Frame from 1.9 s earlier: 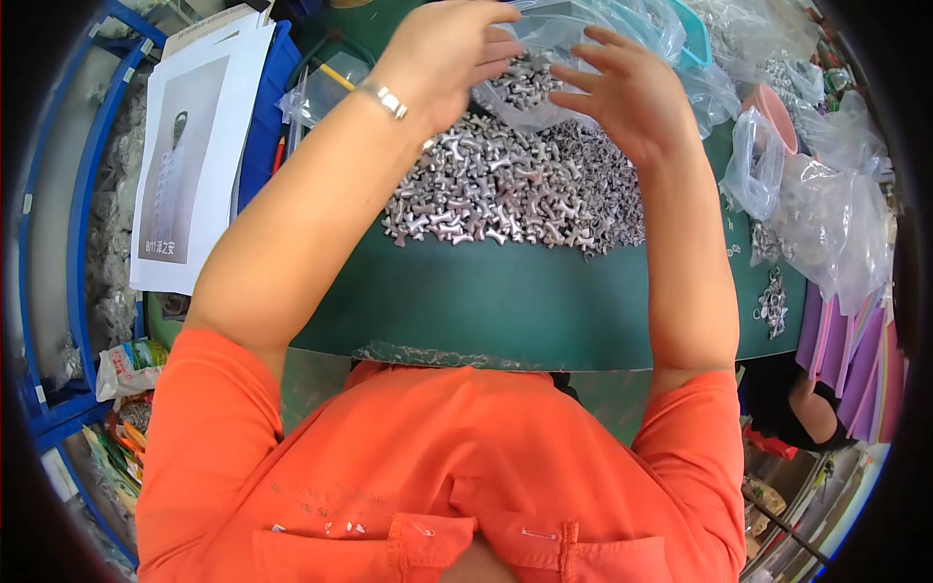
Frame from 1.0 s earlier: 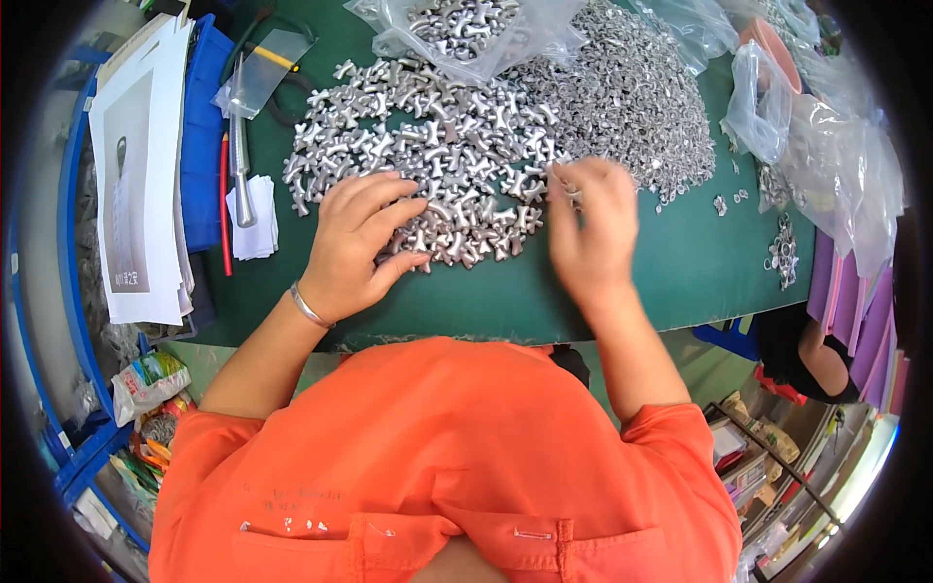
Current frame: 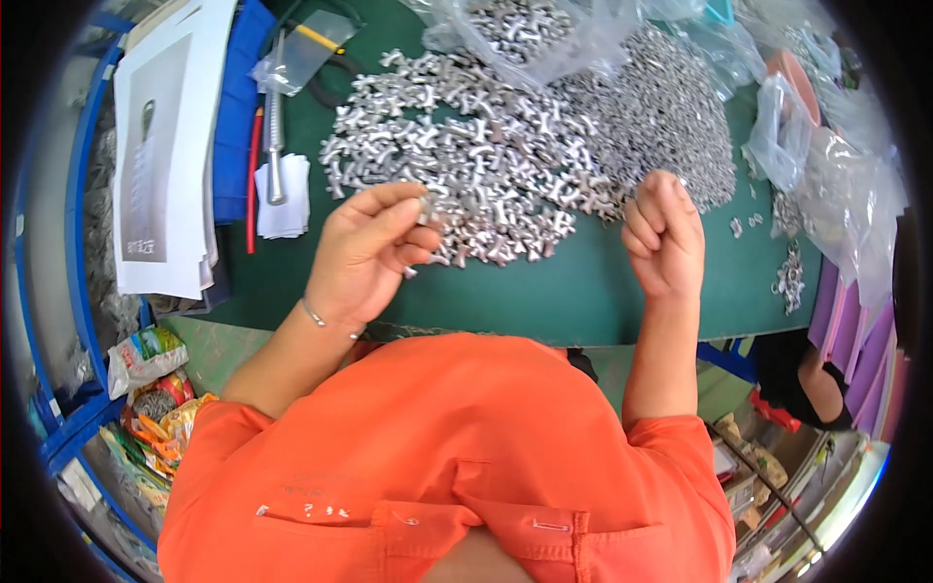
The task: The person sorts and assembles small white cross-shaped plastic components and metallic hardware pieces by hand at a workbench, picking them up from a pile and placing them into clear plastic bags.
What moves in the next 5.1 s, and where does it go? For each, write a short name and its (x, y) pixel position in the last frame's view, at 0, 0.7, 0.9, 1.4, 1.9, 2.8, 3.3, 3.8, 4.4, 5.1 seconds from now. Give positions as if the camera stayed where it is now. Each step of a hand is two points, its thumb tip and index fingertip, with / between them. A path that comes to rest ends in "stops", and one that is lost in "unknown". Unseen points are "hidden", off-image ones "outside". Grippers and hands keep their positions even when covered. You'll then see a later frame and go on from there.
handful of silver bone-shaped pieces: (430, 208) (452, 214) (458, 218) hidden hidden (505, 183) (509, 173) (514, 163) hidden hidden
handful of silver bone-shaped pieces: hidden (634, 196) (671, 212) hidden hidden (639, 236) (598, 227) (620, 231) (645, 235) (621, 249)
left hand: (400, 204)/(418, 190) (452, 232)/(445, 192) (446, 235)/(448, 203) (416, 209)/(424, 195) (502, 187)/(495, 172) (487, 169)/(501, 166) (525, 191)/(524, 189) (539, 156)/(533, 161) (528, 207)/(528, 197) (552, 211)/(547, 203)
right hand: (665, 189)/(656, 183) (646, 192)/(638, 174) (685, 190)/(681, 180) (621, 183)/(621, 177) (585, 215)/(594, 198) (634, 191)/(629, 194) (594, 198)/(590, 196) (575, 207)/(584, 191) (643, 206)/(641, 188) (629, 221)/(619, 225)

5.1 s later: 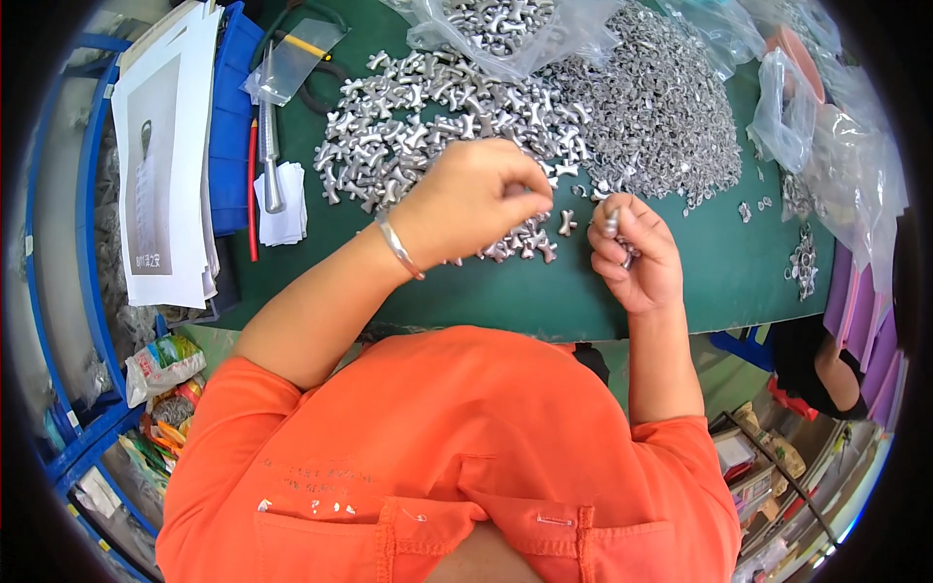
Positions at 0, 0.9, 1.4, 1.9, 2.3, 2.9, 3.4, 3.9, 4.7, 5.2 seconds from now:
handful of silver bone-shaped pieces: hidden (503, 184) (477, 196) (448, 209) (483, 188) (456, 197) (429, 196) (404, 195) (463, 196) (459, 97)
handful of silver bone-shaped pieces: (620, 239) (644, 227) (643, 228) (643, 229) hidden hidden hidden (600, 221) (611, 174) (617, 133)
left hand: (545, 203)/(540, 196) (545, 188)/(541, 191) (564, 251)/(564, 238) (452, 176)/(480, 172) (510, 194)/(499, 185) (472, 151)/(477, 165) (495, 207)/(493, 193) (426, 147)/(432, 148) (477, 182)/(487, 185) (456, 39)/(491, 50)
right hand: (626, 209)/(616, 214) (615, 209)/(618, 200) (608, 198)/(613, 192) (653, 184)/(637, 184) (559, 189)/(564, 178) (539, 222)/(545, 206) (527, 211)/(531, 191) (562, 224)/(560, 222) (543, 213)/(541, 199) (627, 71)/(602, 78)

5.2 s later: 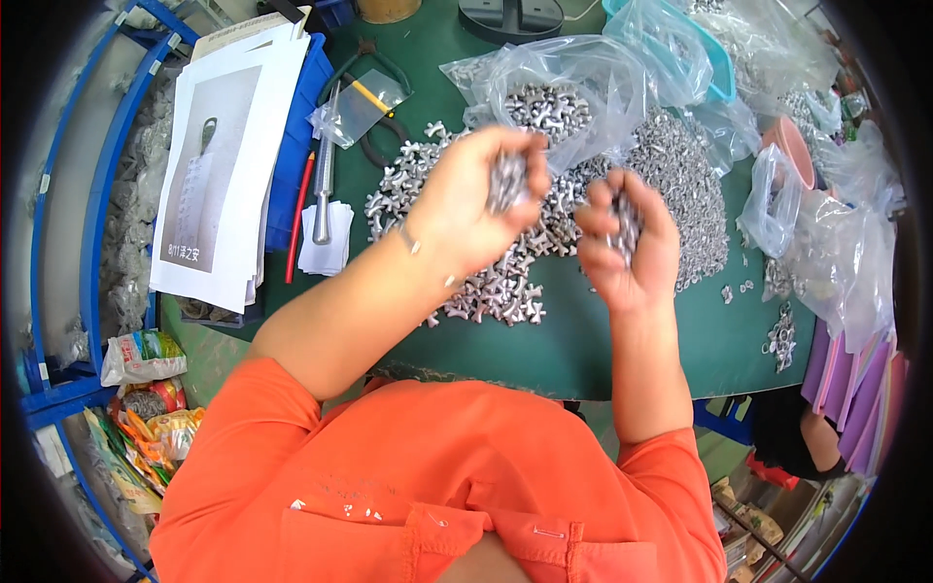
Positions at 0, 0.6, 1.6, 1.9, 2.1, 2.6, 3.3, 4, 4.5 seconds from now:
handful of silver bone-shaped pieces: hidden hidden (596, 308) (591, 309) (587, 310) (563, 305) (584, 323) (546, 297) (555, 272)
left hand: (513, 132)/(539, 146) (512, 232)/(509, 222) (493, 276)/(490, 271) (479, 256)/(484, 259) (490, 303)/(496, 288) (452, 253)/(461, 256) (480, 298)/(481, 300) (494, 265)/(497, 272) (469, 214)/(496, 228)
right hand: (640, 175)/(620, 180) (549, 265)/(551, 257) (596, 279)/(587, 293) (542, 315)/(550, 296) (586, 287)/(574, 295) (538, 304)/(541, 302) (576, 296)/(566, 298) (527, 297)/(532, 287) (536, 277)/(533, 256)

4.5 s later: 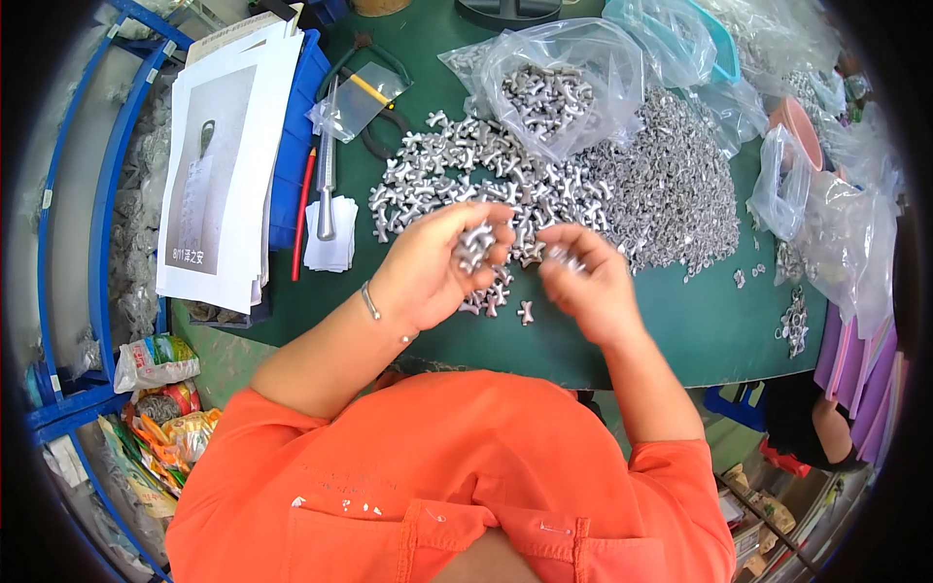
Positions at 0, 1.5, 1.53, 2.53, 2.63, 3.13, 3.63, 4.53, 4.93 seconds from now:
handful of silver bone-shaped pieces: hidden hidden hidden hidden hidden (560, 243) (540, 252) (566, 241) (557, 238)
left hand: (475, 203)/(502, 216) (437, 239)/(434, 228) (440, 240)/(437, 229) (486, 252)/(485, 237) (484, 250)/(483, 236) (418, 228)/(423, 225) (445, 248)/(440, 236) (436, 241)/(431, 236) (449, 249)/(443, 241)
right hand: (545, 265)/(541, 244) (534, 245)/(538, 229) (538, 242)/(540, 230) (516, 244)/(515, 232) (513, 241)/(513, 228) (530, 248)/(527, 242) (513, 256)/(512, 253) (555, 206)/(549, 210) (477, 236)/(481, 226)

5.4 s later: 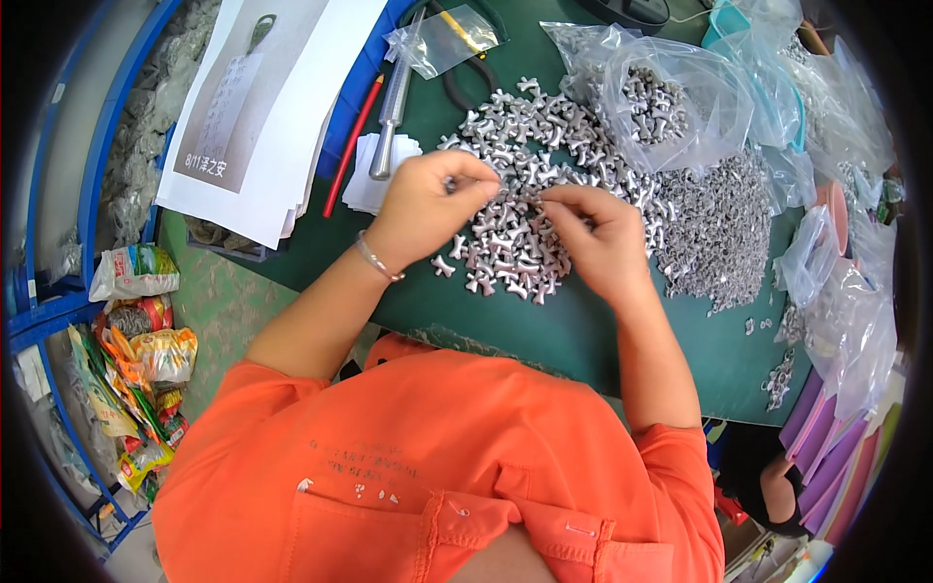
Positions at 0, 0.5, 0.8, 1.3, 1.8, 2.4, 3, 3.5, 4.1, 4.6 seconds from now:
handful of silver bone-shaped pieces: (452, 185) (459, 192) (424, 200) (433, 216) (442, 232) (446, 221) (449, 211) (462, 216) (478, 221) (486, 226)
handful of silver bone-shaped pieces: (618, 241) (607, 235) (607, 235) (608, 236) (608, 237) hidden hidden hidden (607, 258) (596, 266)
left hand: (486, 190)/(487, 180) (502, 193)/(504, 191) (447, 164)/(450, 162) (486, 202)/(482, 190) (443, 192)/(466, 201) (482, 213)/(485, 206) (489, 220)/(492, 213) (519, 229)/(527, 214) (514, 238)/(513, 228) (522, 243)/(520, 230)
right hand: (553, 210)/(551, 196) (613, 198)/(604, 209) (533, 203)/(536, 190) (543, 208)/(543, 195) (622, 206)/(610, 216) (553, 204)/(553, 204) (532, 242)/(538, 230) (558, 247)/(559, 236) (610, 234)/(596, 228) (602, 243)/(583, 240)

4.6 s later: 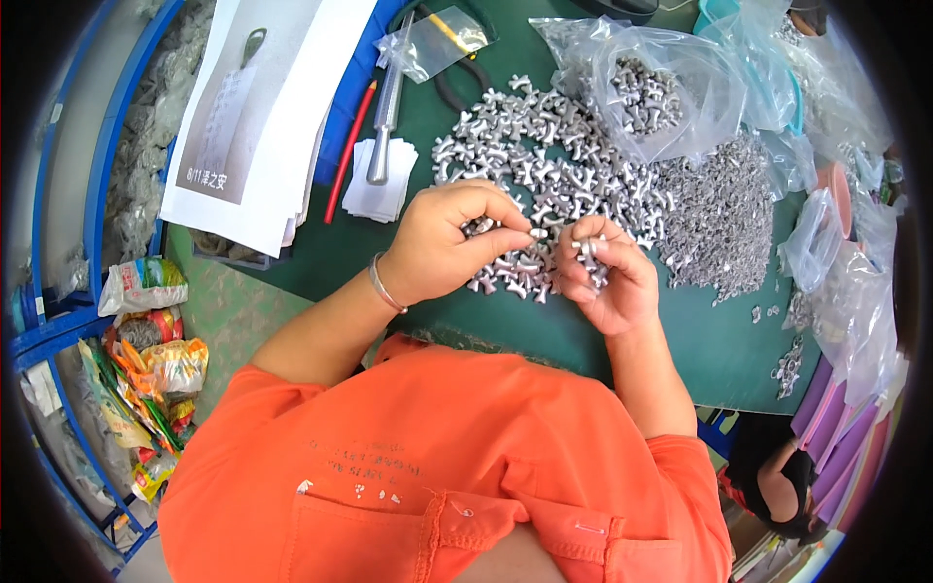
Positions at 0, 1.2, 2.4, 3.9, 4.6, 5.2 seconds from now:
few silver bone-shaped pieces: hidden hidden hidden hidden (413, 185) (433, 186)
left hand: (517, 242)/(513, 229) (489, 243)/(497, 228) (491, 245)/(490, 238) (476, 214)/(474, 199) (442, 199)/(445, 188) (464, 183)/(470, 184)
right hand: (596, 237)/(578, 235) (556, 234)/(558, 221) (537, 249)/(542, 237) (528, 234)/(531, 218) (531, 207)/(532, 196) (577, 245)/(566, 230)

